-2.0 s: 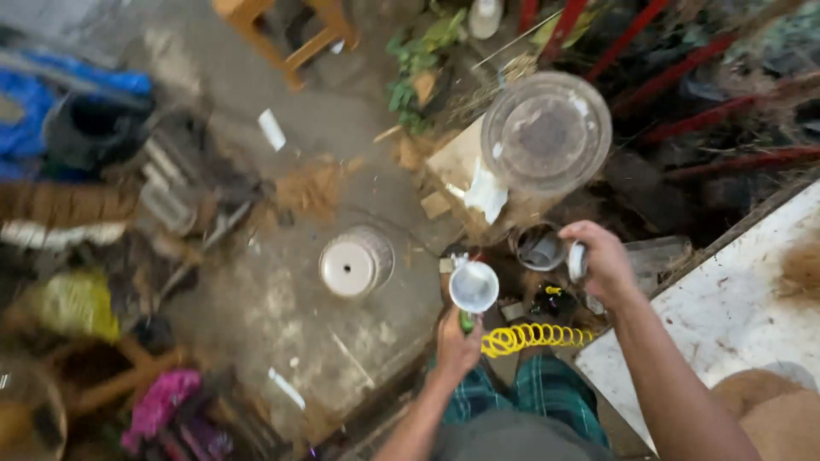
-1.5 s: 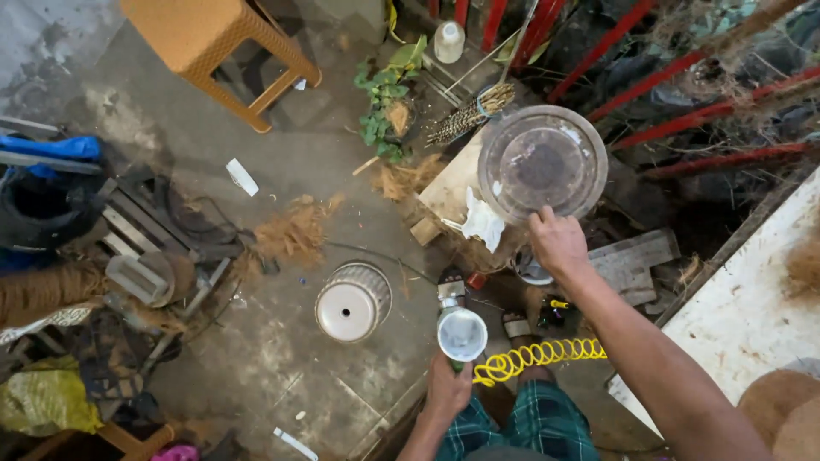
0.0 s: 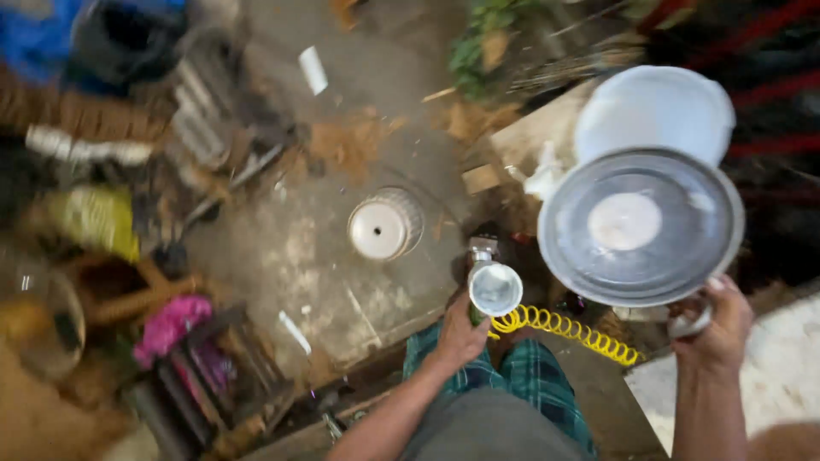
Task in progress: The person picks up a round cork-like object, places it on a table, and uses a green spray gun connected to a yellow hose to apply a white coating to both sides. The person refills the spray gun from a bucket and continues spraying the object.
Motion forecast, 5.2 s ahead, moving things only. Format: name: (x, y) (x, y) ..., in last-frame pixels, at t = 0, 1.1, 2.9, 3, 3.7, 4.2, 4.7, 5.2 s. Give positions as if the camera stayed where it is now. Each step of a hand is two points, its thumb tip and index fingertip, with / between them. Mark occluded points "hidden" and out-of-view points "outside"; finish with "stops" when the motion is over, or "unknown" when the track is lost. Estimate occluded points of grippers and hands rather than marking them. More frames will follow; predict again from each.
green spray gun with metal cup: (491, 292) (316, 140) hidden hidden hidden hidden (389, 118) (423, 163)
small white spray gun cap: (689, 320) (442, 43) outside outside outside outside outside outside
large round grey bucket lid: (639, 227) outside outside outside outside outside outside outside
orange plastic stool: (343, 13) (343, 13) (343, 13) (343, 13) outside (386, 0) (374, 15) (374, 15)
yellow coiled hose: (564, 328) (404, 223) hidden hidden hidden hidden (411, 142) (514, 210)
left hand: (488, 312)/(483, 287) (331, 175)/(330, 159) unknown
right hand: (700, 284)/(703, 276) outside/(458, 17) outside outside outside (413, 41)/(418, 40) (412, 74)/(414, 68) (587, 187)/(597, 180)

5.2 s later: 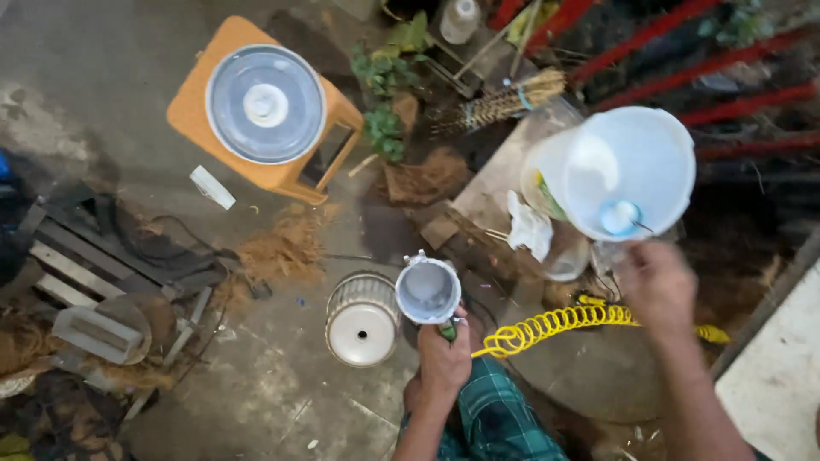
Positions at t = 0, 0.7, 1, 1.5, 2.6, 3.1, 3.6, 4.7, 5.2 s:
green spray gun with metal cup: (432, 297) (569, 305) (579, 293) (575, 296) (588, 246) (597, 243) stops
blue dipper cup: (621, 218) (625, 220) (624, 219) (623, 223) (736, 219) (741, 215) (745, 209) (757, 202) (754, 204)
yellow coiled hose: (564, 320) (650, 336) (654, 333) (650, 328) (658, 315) (659, 310) (649, 307) stops
left hand: (461, 321)/(465, 314) (571, 337)/(565, 320) (576, 330)/(569, 318) (572, 331)/(566, 320) (565, 289)/(565, 274) (569, 281)/(567, 256) (567, 278)/(572, 268) (578, 284)/(571, 258) (579, 285)/(570, 259)
right hand: (619, 262)/(622, 249) (639, 225)/(654, 220) (637, 226)/(648, 230) (633, 225)/(648, 228) (769, 226)/(782, 222) (756, 229)/(788, 237) (751, 231)/(765, 239) (761, 226)/(774, 246) (756, 229)/(766, 247)

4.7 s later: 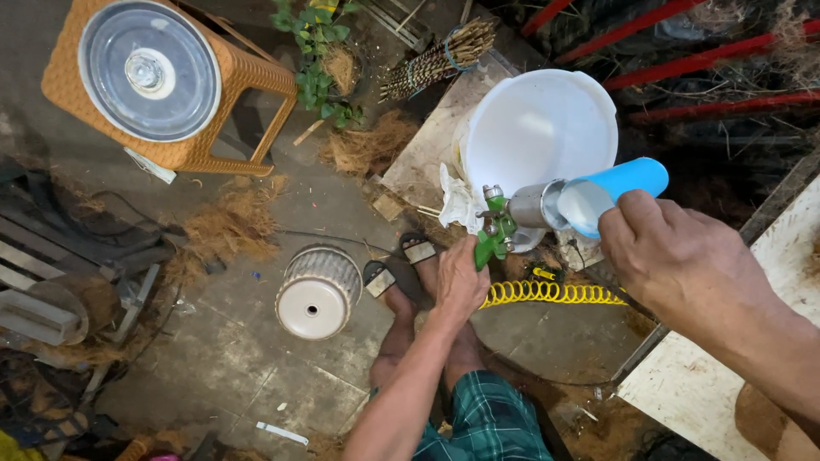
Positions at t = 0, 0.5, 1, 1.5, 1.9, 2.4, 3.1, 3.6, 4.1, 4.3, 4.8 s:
green spray gun with metal cup: (512, 218) (511, 218) (512, 219) (503, 219) (487, 233) (477, 247) (399, 271) (344, 255) (332, 253) (325, 256) (313, 244)
small white spray gun cap: (146, 72) (146, 72) (146, 72) (146, 72) (146, 72) (146, 72) (146, 72) (145, 83) (145, 95) (169, 84) (181, 166)
blue dipper cup: (611, 196) (610, 197) (610, 199) (599, 188) (566, 193) (537, 198) (500, 207) stops
yellow coiled hose: (551, 292) (550, 291) (551, 292) (560, 292) (547, 292) (539, 294) (453, 321) (358, 296) (350, 289) (350, 293) (353, 303)
left hand: (483, 268)/(478, 239) (485, 269)/(478, 240) (482, 268)/(481, 245) (475, 263)/(478, 246) (463, 275)/(466, 260) (460, 289)/(459, 278) (385, 297)/(388, 301) (339, 283)/(332, 266) (332, 285)/(322, 266) (325, 278)/(317, 263) (318, 270)/(318, 271)
right hand: (626, 220)/(635, 245) (623, 223)/(629, 245) (615, 223)/(629, 247) (625, 195)/(647, 207) (585, 202)/(599, 214) (551, 211)/(562, 219) (388, 170)/(382, 164) (168, 91)/(140, 63) (157, 95)/(113, 72) (179, 86)/(137, 56) (230, 251)/(196, 248)

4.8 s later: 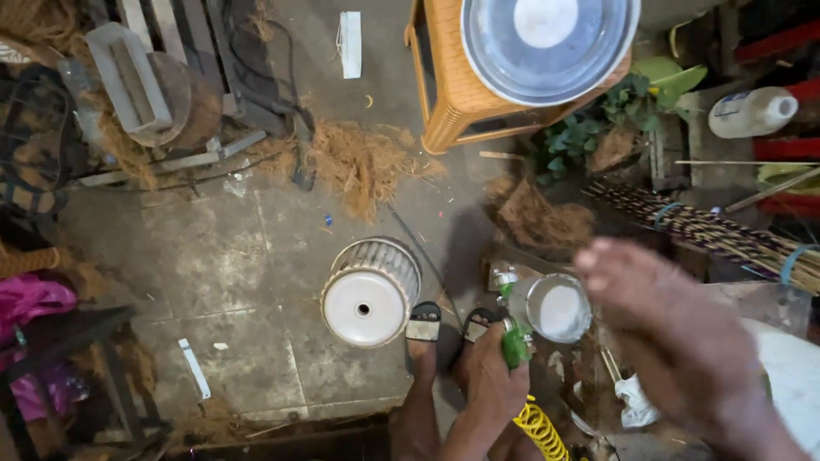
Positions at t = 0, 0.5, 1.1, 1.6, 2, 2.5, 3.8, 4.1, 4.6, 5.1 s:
green spray gun with metal cup: (536, 318) (536, 341) (503, 322) (481, 355) (481, 369) (507, 415) outside outside outside outside
small white spray gun cap: (565, 151) (567, 352) (532, 314) (497, 359) (494, 375) (512, 403) outside outside outside outside
large round grey bucket lid: (548, 28) (548, 28) (548, 28) (551, 30) (571, 9) outside outside outside stops
yellow coiled hose: (542, 430) (549, 447) (526, 425) (527, 432) (542, 438) outside outside outside outside outside
left hand: (515, 348)/(512, 347) (523, 363)/(518, 354) (486, 349)/(483, 343) (491, 380)/(461, 344) (494, 380)/(478, 359) (531, 449)/(518, 419) outside outside outside outside
right hand: (592, 322)/(576, 291) (559, 370)/(560, 323) (577, 178)/(578, 156) (554, 102)/(554, 96) (601, 87)/(602, 76) outside outside outside outside outside

